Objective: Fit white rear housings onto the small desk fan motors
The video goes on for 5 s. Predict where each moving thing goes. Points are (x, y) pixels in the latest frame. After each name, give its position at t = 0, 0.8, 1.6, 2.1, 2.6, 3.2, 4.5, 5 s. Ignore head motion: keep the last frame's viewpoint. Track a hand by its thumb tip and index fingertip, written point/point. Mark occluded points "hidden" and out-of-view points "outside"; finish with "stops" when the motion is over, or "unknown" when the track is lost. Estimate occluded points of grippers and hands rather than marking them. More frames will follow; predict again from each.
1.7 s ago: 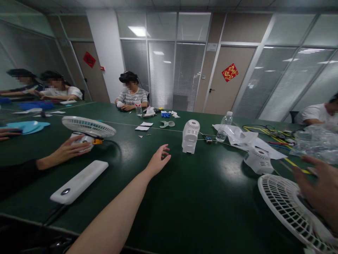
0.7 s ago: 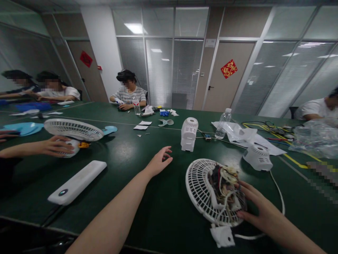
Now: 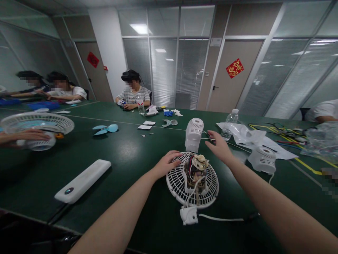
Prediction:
white vented rear motor housing: (195, 129) (214, 124) (197, 162) stops
left hand: (180, 161)/(183, 154) (179, 160)/(183, 155) (179, 155)/(179, 150) (192, 182)/(188, 148) (192, 185)/(191, 150) (191, 181)/(191, 153) unknown
right hand: (206, 142)/(207, 132) (211, 133)/(230, 119) (198, 177)/(211, 149) (202, 180)/(211, 152) (205, 183)/(210, 152) (203, 180)/(210, 152) (201, 181)/(212, 151) (202, 183)/(210, 153)

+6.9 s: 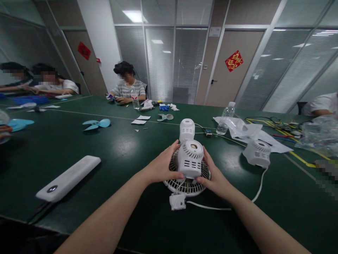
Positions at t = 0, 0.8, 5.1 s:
white vented rear motor housing: (190, 158) (190, 160) (263, 145)
left hand: (182, 177)/(179, 141) (170, 150)/(170, 139) (163, 150)/(163, 142)
right hand: (196, 177)/(204, 146) (192, 185)/(204, 147) unknown

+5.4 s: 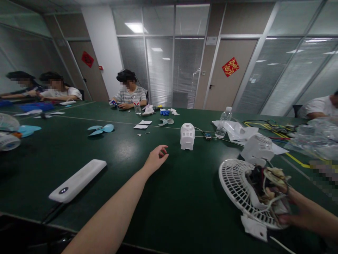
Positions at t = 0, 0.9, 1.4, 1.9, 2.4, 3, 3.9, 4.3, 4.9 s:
white desk fan grille with motor: hidden (187, 170) (186, 168) (186, 169) (188, 175) stops
white vented rear motor housing: (187, 133) (187, 133) (186, 132) (204, 124) (192, 151) (190, 157) stops
left hand: (167, 155)/(168, 147) (182, 179)/(182, 148) (185, 184)/(183, 148) (184, 180)/(182, 147) (183, 178)/(178, 144) (184, 178)/(180, 145) (184, 176)/(183, 148) (183, 174)/(182, 148) (183, 171)/(182, 148)

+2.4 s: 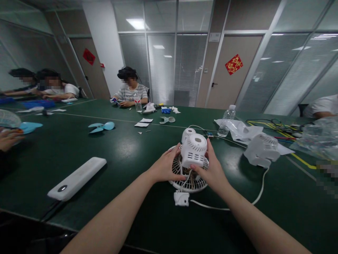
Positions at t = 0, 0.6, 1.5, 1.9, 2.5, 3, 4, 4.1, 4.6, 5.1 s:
white vented rear motor housing: (194, 150) (192, 156) stops
left hand: (185, 179)/(179, 142) (185, 179)/(181, 144) (185, 176)/(184, 146) (185, 174)/(184, 147) (184, 170)/(184, 147) (185, 171)/(184, 147) (186, 170)/(185, 147) (185, 171)/(185, 147) (187, 173)/(185, 148) (186, 175)/(184, 149)
right hand: (192, 164)/(208, 138) (191, 171)/(204, 143) (195, 173)/(203, 143) (198, 173)/(203, 143) (195, 176)/(205, 142) (196, 174)/(206, 143) (196, 173)/(206, 142) (196, 173)/(205, 142) (198, 176)/(204, 143) (200, 176)/(204, 143)

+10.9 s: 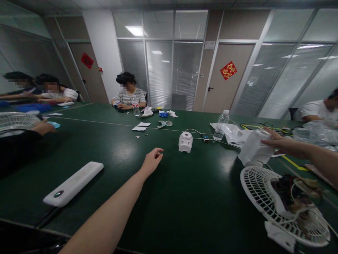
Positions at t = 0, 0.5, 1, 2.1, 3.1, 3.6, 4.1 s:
white desk fan grille with motor: (283, 205) (283, 205) hidden (187, 171) (187, 180) stops
white vented rear motor housing: (185, 142) (185, 142) (185, 142) (186, 140) (189, 160) stops
left hand: (162, 154)/(163, 151) (162, 155)/(164, 151) (170, 160)/(171, 153) (181, 182)/(180, 152) (181, 180)/(179, 149) (184, 177)/(180, 150) (184, 176)/(181, 152)

